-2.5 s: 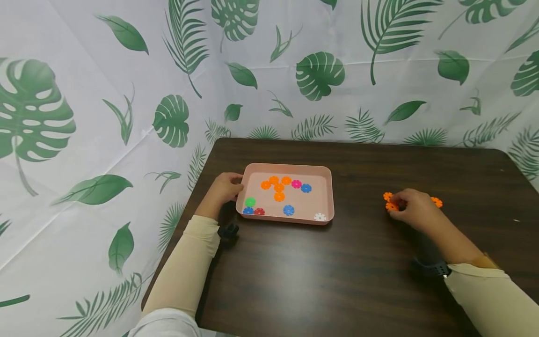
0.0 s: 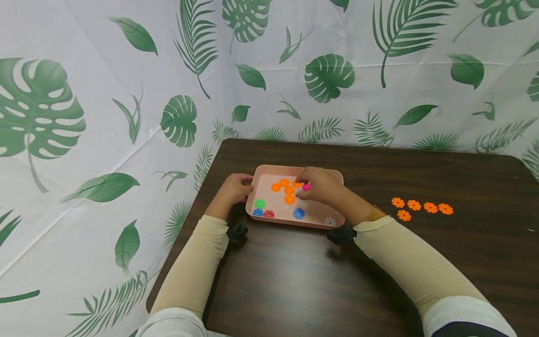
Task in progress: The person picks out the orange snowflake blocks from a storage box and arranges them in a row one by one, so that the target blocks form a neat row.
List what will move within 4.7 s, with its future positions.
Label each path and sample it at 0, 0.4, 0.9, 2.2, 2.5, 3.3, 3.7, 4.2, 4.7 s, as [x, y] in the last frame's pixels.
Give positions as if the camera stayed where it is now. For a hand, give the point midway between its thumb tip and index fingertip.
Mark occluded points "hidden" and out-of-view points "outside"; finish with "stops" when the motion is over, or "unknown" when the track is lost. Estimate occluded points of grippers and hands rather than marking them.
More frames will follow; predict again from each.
orange snowflake block: [290, 199] [290, 198] [289, 199] [288, 200] [289, 199] [347, 174] [403, 185] [424, 210] [423, 213]
right hand: [299, 189] [290, 200] [291, 203] [292, 206] [292, 205] [347, 178] [401, 189] [424, 213] [425, 217]

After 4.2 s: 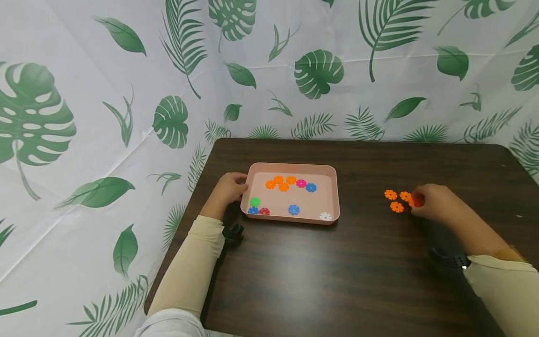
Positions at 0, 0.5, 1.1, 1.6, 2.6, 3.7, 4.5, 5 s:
right hand: [416, 205] [416, 209] [414, 200] [387, 177] [300, 176] [295, 181] unknown

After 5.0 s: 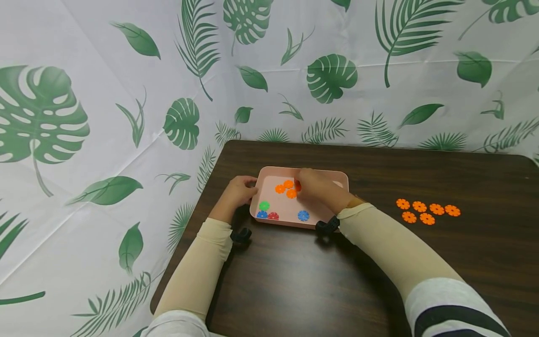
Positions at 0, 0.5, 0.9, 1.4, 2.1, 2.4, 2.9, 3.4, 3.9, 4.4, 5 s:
orange snowflake block: hidden hidden [296, 187] [311, 174] [424, 181] [456, 208] [447, 218] [446, 220] stops

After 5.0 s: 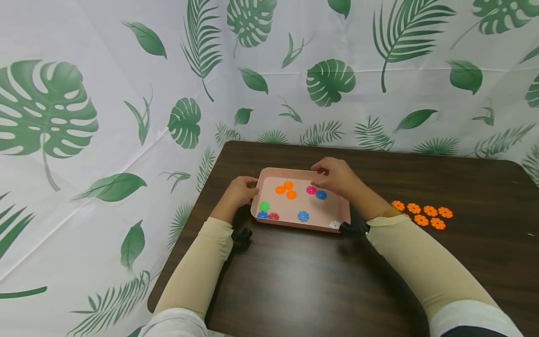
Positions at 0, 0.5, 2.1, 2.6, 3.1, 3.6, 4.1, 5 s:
orange snowflake block: [291, 195] [290, 193] [295, 189] [325, 171] [385, 170] [452, 211] [458, 224] [455, 224]
right hand: [315, 177] [293, 190] [299, 190] [326, 174] [384, 174] [452, 211] [459, 226] [452, 208]

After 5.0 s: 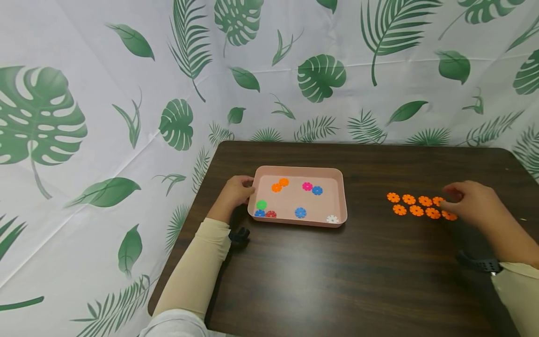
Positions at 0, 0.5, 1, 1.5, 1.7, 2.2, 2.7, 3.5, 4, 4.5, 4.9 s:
orange snowflake block: [284, 183] [284, 183] [284, 183] [284, 183] [286, 181] [286, 182] [286, 183] [290, 174] [329, 157] [391, 186] [407, 215]
right hand: [445, 198] [387, 171] [320, 168] [290, 180] [285, 182] [286, 178] [289, 185] [290, 179] [329, 163] [389, 190] [406, 217]

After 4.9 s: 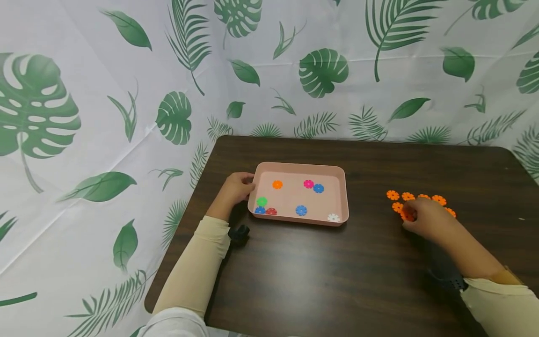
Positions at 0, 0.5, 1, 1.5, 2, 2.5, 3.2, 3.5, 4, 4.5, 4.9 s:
orange snowflake block: [277, 184] [277, 184] [277, 184] [277, 184] [277, 184] [277, 184] [277, 186] [277, 186] [277, 187] [287, 174] [323, 160]
right hand: [405, 217] [403, 221] [402, 221] [392, 185] [330, 170] [286, 182] unknown

